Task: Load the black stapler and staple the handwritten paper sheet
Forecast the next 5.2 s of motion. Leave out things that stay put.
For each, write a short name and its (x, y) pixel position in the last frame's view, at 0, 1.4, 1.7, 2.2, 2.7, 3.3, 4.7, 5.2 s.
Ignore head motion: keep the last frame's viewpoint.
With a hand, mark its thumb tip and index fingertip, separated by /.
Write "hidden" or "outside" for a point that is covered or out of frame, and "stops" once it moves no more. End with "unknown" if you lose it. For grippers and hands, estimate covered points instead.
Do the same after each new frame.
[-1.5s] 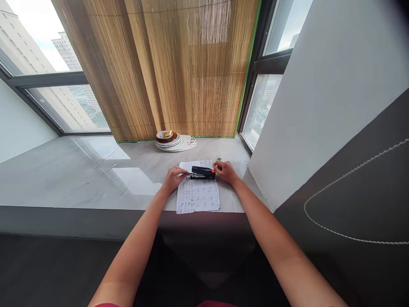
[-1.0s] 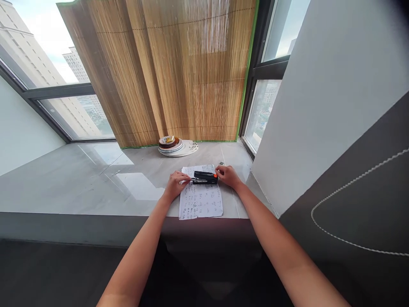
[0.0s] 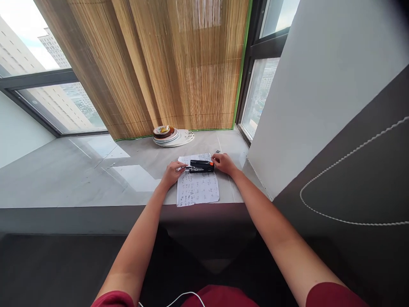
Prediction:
black stapler: (201, 166) (201, 166) (201, 167) (197, 169) (208, 158) (224, 167) (222, 169) (216, 171)
left hand: (185, 168)/(188, 165) (178, 170)/(183, 170) (183, 172)/(186, 171) (184, 173)/(184, 169) (186, 172)/(188, 166) (192, 174)/(195, 171) (204, 185)/(214, 180) (207, 188)/(215, 181)
right hand: (213, 160)/(212, 164) (205, 169)/(201, 163) (204, 169)/(201, 164) (199, 172)/(197, 166) (209, 160)/(209, 156) (228, 166)/(222, 160) (225, 170)/(217, 164) (219, 174)/(208, 166)

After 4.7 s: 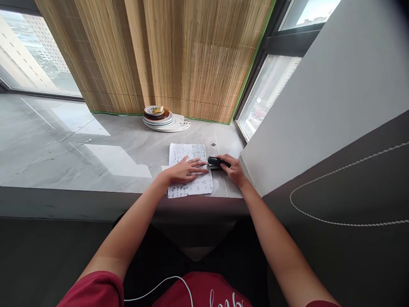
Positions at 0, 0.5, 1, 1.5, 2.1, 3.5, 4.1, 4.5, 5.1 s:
black stapler: (218, 163) (212, 164) (208, 165) (207, 166) (206, 166) (220, 160) (195, 164) (194, 160) (194, 160)
left hand: (198, 177)/(208, 173) (201, 180)/(209, 174) (200, 181)/(209, 175) (201, 181)/(209, 175) (201, 181)/(209, 176) (178, 161)/(185, 151) (134, 156)/(132, 150) stops
right hand: (221, 164)/(214, 158) (214, 167)/(204, 158) (213, 167)/(202, 160) (213, 167)/(202, 161) (213, 168)/(201, 162) (219, 162)/(221, 154) (196, 167)/(197, 159) (224, 153)/(223, 151) (193, 150)/(190, 144)

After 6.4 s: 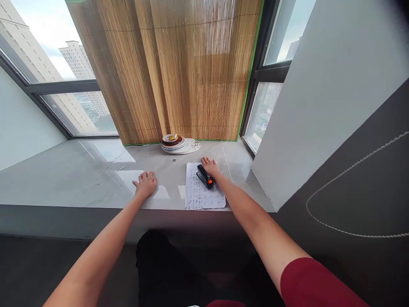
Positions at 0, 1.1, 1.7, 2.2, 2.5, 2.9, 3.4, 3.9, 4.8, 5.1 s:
black stapler: (204, 177) (204, 177) (204, 177) (204, 177) (204, 177) (204, 177) (204, 177) (206, 166) stops
left hand: (154, 178)/(153, 173) (154, 178)/(153, 173) (154, 177)/(153, 173) (154, 178)/(153, 173) (155, 178)/(153, 174) (174, 170)/(177, 169) (189, 176)/(193, 176) (190, 176)/(193, 175) (190, 176)/(191, 169) (189, 176)/(190, 169)
right hand: (201, 166)/(201, 160) (210, 177)/(207, 170) (211, 181)/(207, 166) (212, 170)/(208, 167) (212, 169)/(210, 169) (212, 169)/(210, 168) (207, 169)/(206, 165) (210, 170)/(207, 162) (219, 164)/(224, 171) (218, 166)/(225, 168)

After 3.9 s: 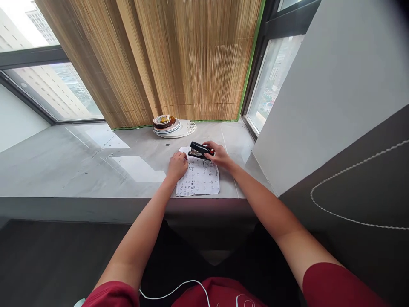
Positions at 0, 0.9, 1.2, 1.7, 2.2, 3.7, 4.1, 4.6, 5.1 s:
left hand: (185, 161)/(188, 161) (184, 161)/(185, 154) (184, 162)/(184, 154) (184, 161)/(184, 154) (183, 159)/(183, 153) (192, 159)/(192, 158) (193, 163)/(192, 164) (172, 150)/(174, 149) (169, 155)/(173, 153)
right hand: (206, 155)/(202, 146) (216, 148)/(221, 155) (214, 149)/(222, 152) (214, 150)/(221, 152) (202, 157)/(201, 151) (201, 154)/(202, 148) (194, 165)/(188, 165) (223, 144)/(223, 146) (221, 146)/(220, 145)

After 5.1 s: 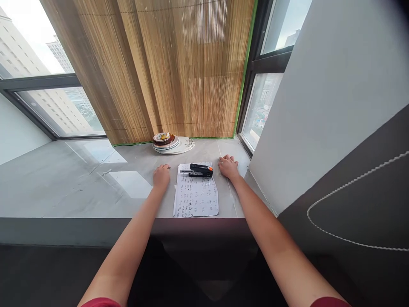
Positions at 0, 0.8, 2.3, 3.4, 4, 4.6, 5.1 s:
left hand: (167, 171)/(172, 169) (178, 169)/(179, 169) (188, 176)/(187, 174) (185, 173)/(184, 173) (183, 171)/(183, 169) (187, 175)/(187, 172) (186, 175)/(187, 172)
right hand: (219, 162)/(218, 161) (201, 172)/(199, 165) (198, 177)/(195, 170) stops

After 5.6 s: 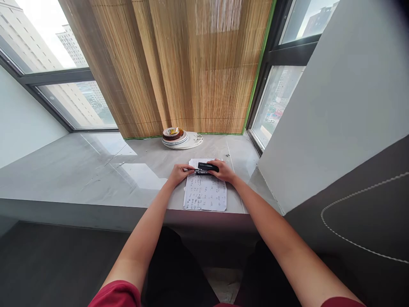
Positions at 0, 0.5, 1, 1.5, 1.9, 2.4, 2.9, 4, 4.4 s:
black stapler: (207, 168) (212, 166) (208, 173) (203, 172) (203, 175) (220, 175) stops
left hand: (195, 171)/(195, 169) (194, 172)/(197, 170) (197, 175)/(196, 173) (194, 173)/(193, 167) (188, 165)/(179, 174) (189, 166)/(178, 174) (190, 166)/(180, 175) (148, 168)/(146, 178) (175, 170)/(179, 169)
right hand: (208, 171)/(205, 164) (213, 168)/(210, 163) (209, 174)/(205, 168) (204, 175)/(201, 168) (205, 177)/(202, 170) (233, 157)/(229, 159) (219, 162)/(217, 156) (184, 161)/(186, 153) (203, 161)/(204, 155)

